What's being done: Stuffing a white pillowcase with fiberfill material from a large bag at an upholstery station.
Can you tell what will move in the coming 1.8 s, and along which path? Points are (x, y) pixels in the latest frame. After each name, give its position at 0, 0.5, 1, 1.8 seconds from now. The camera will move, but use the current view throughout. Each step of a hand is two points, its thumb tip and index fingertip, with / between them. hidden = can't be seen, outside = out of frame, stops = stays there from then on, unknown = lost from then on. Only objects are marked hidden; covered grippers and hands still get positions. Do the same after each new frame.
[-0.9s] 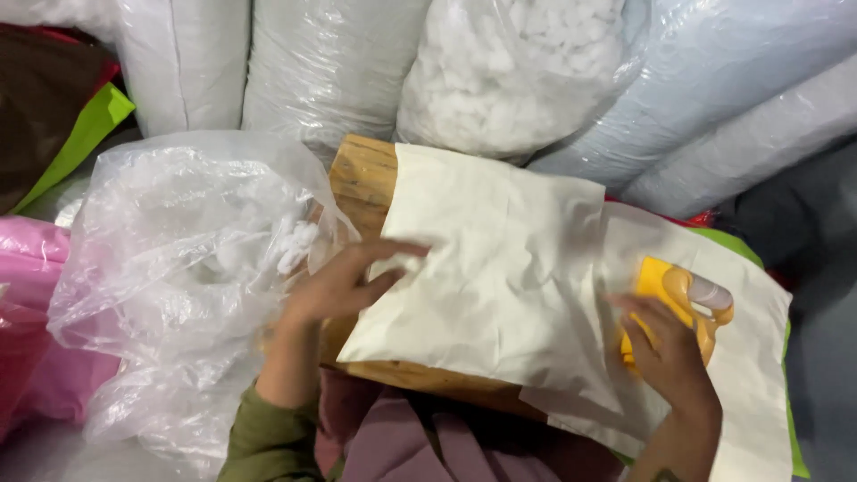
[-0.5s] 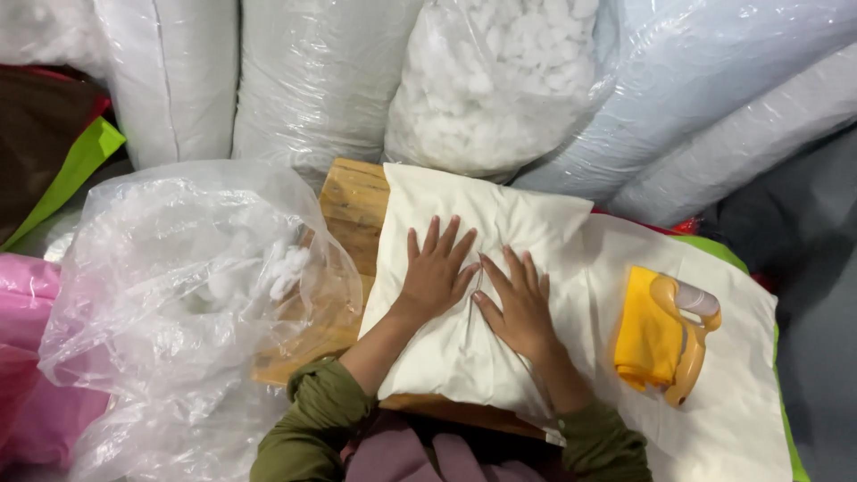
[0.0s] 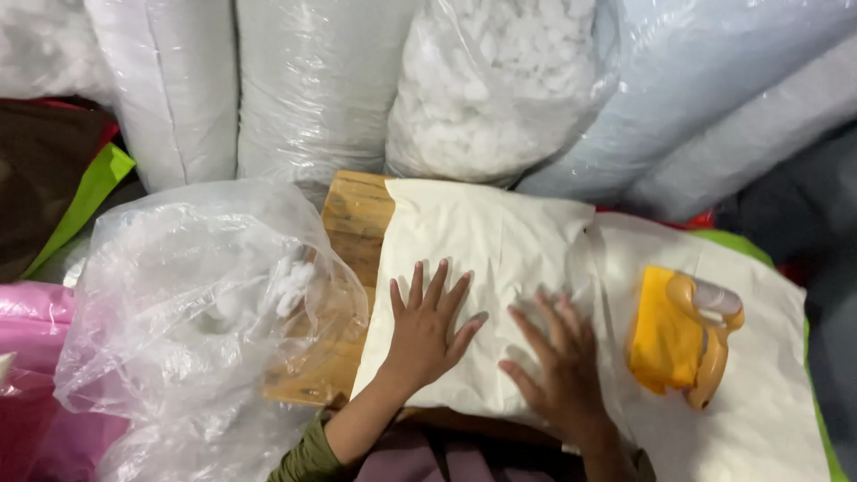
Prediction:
white stuffed pillow: (482, 297) (494, 304) (473, 324) (475, 322)
left hand: (477, 322)/(468, 275) (452, 371)/(435, 324) (467, 303)/(460, 253) (471, 312)/(471, 275)
right hand: (501, 361)/(511, 309) (496, 391)/(512, 343) (483, 304)/(494, 256) (462, 339)/(463, 301)

